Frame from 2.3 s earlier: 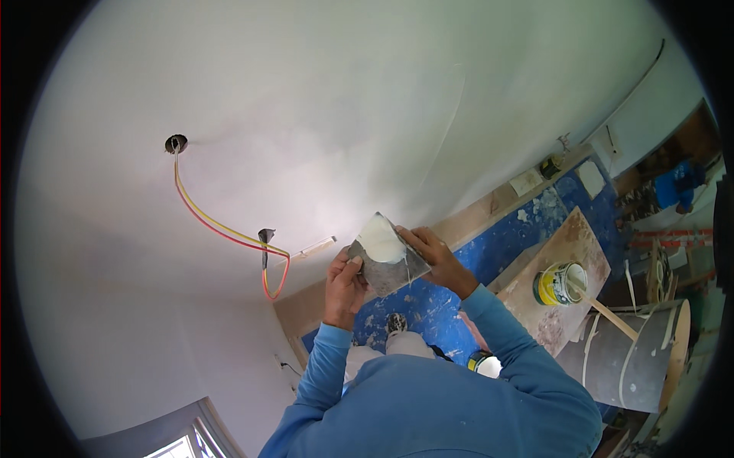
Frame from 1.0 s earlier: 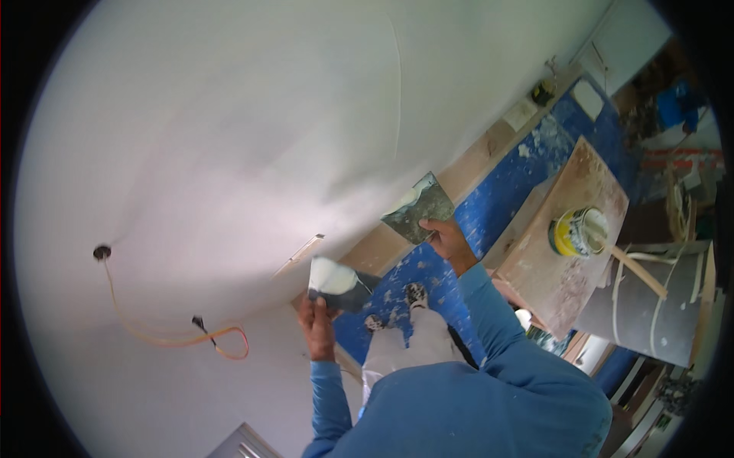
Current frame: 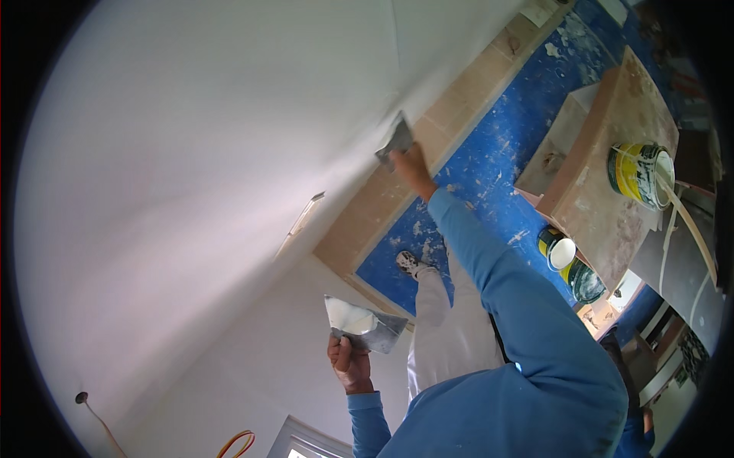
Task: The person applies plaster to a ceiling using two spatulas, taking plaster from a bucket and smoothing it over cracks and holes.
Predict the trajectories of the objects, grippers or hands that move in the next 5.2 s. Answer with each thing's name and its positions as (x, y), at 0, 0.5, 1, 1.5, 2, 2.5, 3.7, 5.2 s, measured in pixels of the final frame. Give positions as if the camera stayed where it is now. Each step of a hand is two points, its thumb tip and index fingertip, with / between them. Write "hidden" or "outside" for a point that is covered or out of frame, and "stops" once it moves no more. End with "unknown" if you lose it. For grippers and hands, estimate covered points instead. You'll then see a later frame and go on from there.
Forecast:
metal plastering spatula: (362, 325) (369, 329) (375, 324) (372, 318) (371, 314) (369, 316) (352, 330) (347, 326)
metal plastering spatula: (395, 140) (412, 108) (414, 79) outside hidden hidden (368, 309) (422, 176)
left hand: (343, 340)/(344, 326) (349, 345)/(349, 329) (352, 342)/(350, 325) (346, 338)/(347, 320) (341, 330)/(343, 314) (337, 330)/(340, 314) (321, 339)/(314, 323) (327, 338)/(331, 329)
right hand: (392, 151)/(390, 146) (409, 106)/(409, 102) (411, 79)/(411, 69) outside unknown

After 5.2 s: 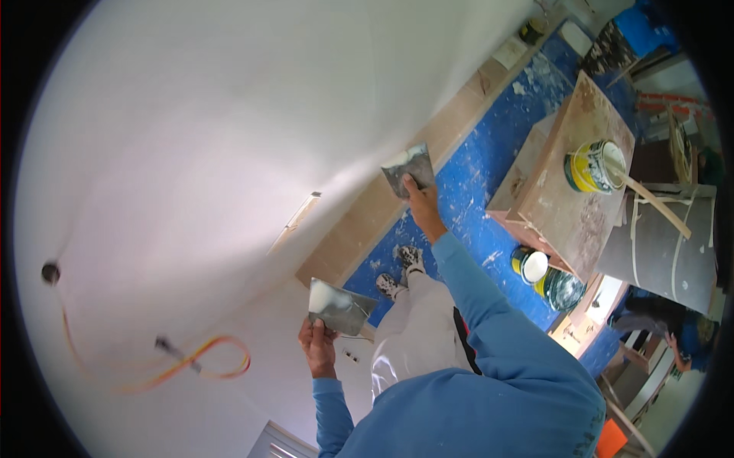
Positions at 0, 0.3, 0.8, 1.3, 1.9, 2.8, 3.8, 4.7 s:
metal plastering spatula: (338, 308) (360, 315) (361, 319) (369, 314) (371, 314) (352, 296) (335, 301) (324, 301)
metal plastering spatula: (408, 171) (398, 152) (348, 176) (393, 154) (386, 137) (393, 38) outside (345, 276)
left hand: (319, 319)/(322, 312) (338, 323)/(342, 318) (341, 330)/(343, 323) (349, 325)/(351, 320) (349, 326)/(353, 321) (328, 313)/(330, 304) (311, 314)/(317, 304) (303, 312)/(298, 295)
right hand: (407, 175)/(405, 169) (390, 159)/(388, 158) (346, 181)/(348, 169) (393, 157)/(393, 153) (385, 139)/(385, 133) (383, 37)/(384, 31) (135, 4)/outside (371, 280)/(327, 267)

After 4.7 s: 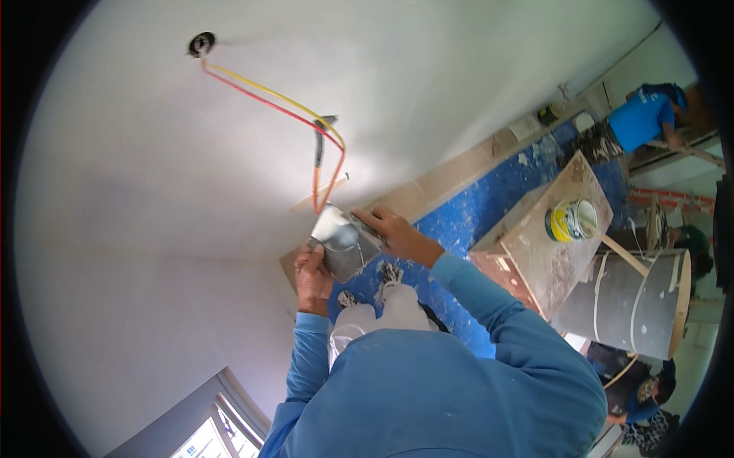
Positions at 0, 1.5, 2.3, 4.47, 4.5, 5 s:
metal plastering spatula: (342, 243) (330, 290) (338, 301) (342, 261) (341, 260) (341, 249)
metal plastering spatula: (367, 227) (402, 185) (391, 179) outside outside (404, 69)
left hand: (320, 246)/(321, 232) (316, 290)/(317, 290) (324, 303)/(326, 306) (325, 264)/(326, 262) (325, 264)/(326, 262) (318, 254)/(323, 253)
right hand: (384, 238)/(357, 213) (395, 188)/(393, 188) (389, 181)/(388, 181) outside outside (394, 81)/(394, 81)

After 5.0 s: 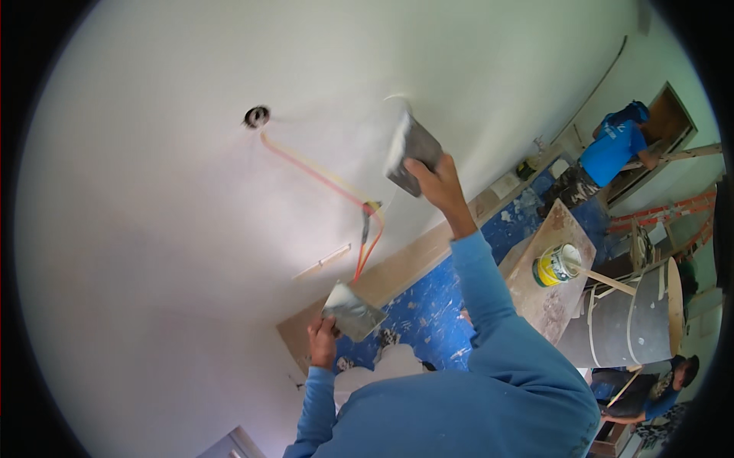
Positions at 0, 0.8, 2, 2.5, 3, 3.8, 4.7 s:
metal plastering spatula: (352, 313) (354, 301) (331, 358) (332, 365) (336, 361) (344, 336) (347, 314)
metal plastering spatula: (412, 152) (402, 278) (383, 249) (374, 244) (382, 229) (420, 138) (416, 147)
left hand: (330, 318)/(335, 317) (333, 304)/(332, 293) (318, 361)/(319, 361) (320, 368)/(320, 369) (324, 365)/(325, 364) (328, 342)/(325, 333) (326, 318)/(330, 312)
right hand: (405, 163)/(403, 162) (406, 289)/(399, 271) (383, 252)/(379, 247) (373, 245)/(369, 242) (377, 230)/(378, 225) (412, 132)/(412, 134) (416, 158)/(410, 153)

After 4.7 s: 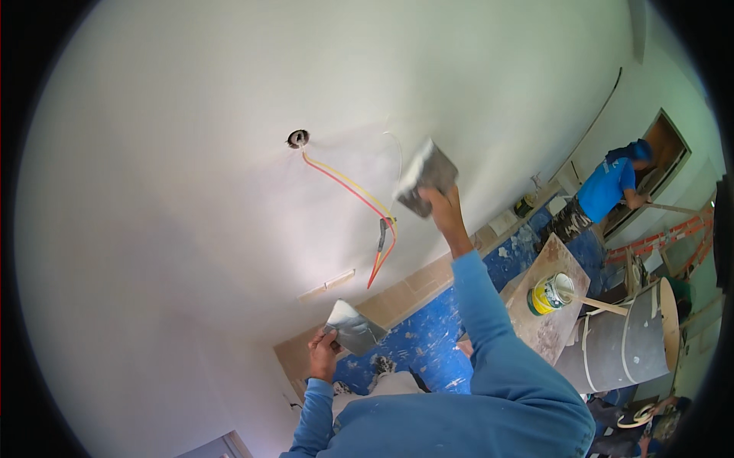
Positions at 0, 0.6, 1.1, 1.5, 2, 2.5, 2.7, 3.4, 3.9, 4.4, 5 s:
metal plastering spatula: (353, 329) (381, 320) (357, 336) (340, 347) (341, 375) (332, 385) (333, 385) (328, 388) (334, 382) (335, 369) (331, 357)
metal plastering spatula: (425, 179) (405, 313) (385, 315) (396, 298) (381, 288) (376, 275) (371, 269) (374, 276) (379, 257) (400, 214) (416, 147)
left hand: (333, 331)/(336, 326) (362, 318)/(365, 308) (349, 330)/(354, 315) (329, 349)/(329, 342) (328, 375)/(328, 373) (321, 388)/(319, 386) (322, 388)/(320, 386) (318, 392)/(315, 391) (322, 385)/(319, 383) (320, 372)/(318, 367) (317, 362)/(314, 351)
right hand: (425, 188)/(420, 183) (413, 322)/(402, 301) (391, 321)/(386, 311) (398, 305)/(393, 294) (384, 290)/(382, 285) (370, 275)/(371, 273) (370, 274)/(370, 271) (372, 277)/(369, 275) (377, 259)/(377, 254) (396, 212)/(397, 207) (405, 139)/(408, 141)

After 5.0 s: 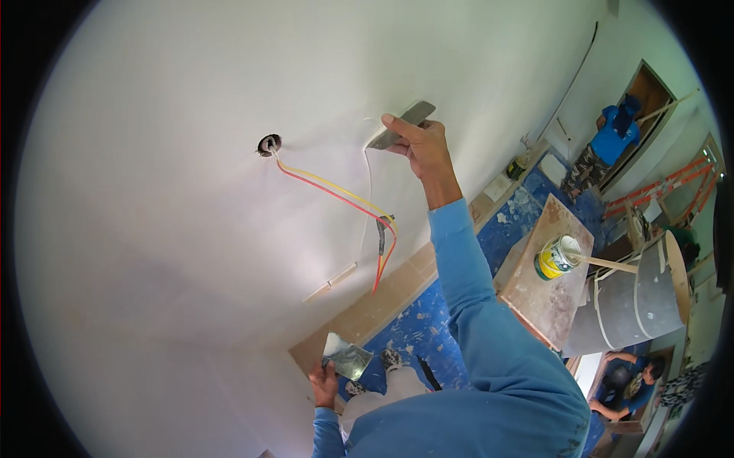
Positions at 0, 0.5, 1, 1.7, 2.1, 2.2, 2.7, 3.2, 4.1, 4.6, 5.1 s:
metal plastering spatula: (345, 357) (339, 350) (394, 323) (400, 304) (384, 292) (386, 299) (347, 357) (345, 384) (351, 373) (349, 387) (349, 384)
metal plastering spatula: (400, 126) (364, 96) (428, 306) (445, 282) (424, 287) (415, 286) (387, 280) (354, 276) (370, 282) (353, 272) (359, 265)
left hand: (332, 364)/(327, 354) (325, 359)/(324, 353) (374, 327)/(379, 316) (380, 304)/(379, 293) (374, 306)/(372, 290) (376, 309)/(382, 289) (336, 360)/(334, 354) (334, 385)/(330, 382) (341, 376)/(337, 376) (338, 391)/(336, 389) (338, 391)/(334, 389)
right hand: (387, 120)/(390, 121) (364, 113)/(365, 108) (430, 308)/(422, 293) (448, 294)/(444, 281) (432, 286)/(425, 279) (422, 286)/(417, 278) (394, 279)/(387, 275) (362, 275)/(356, 275) (374, 280)/(369, 277) (360, 272)/(354, 270) (359, 261)/(357, 261)

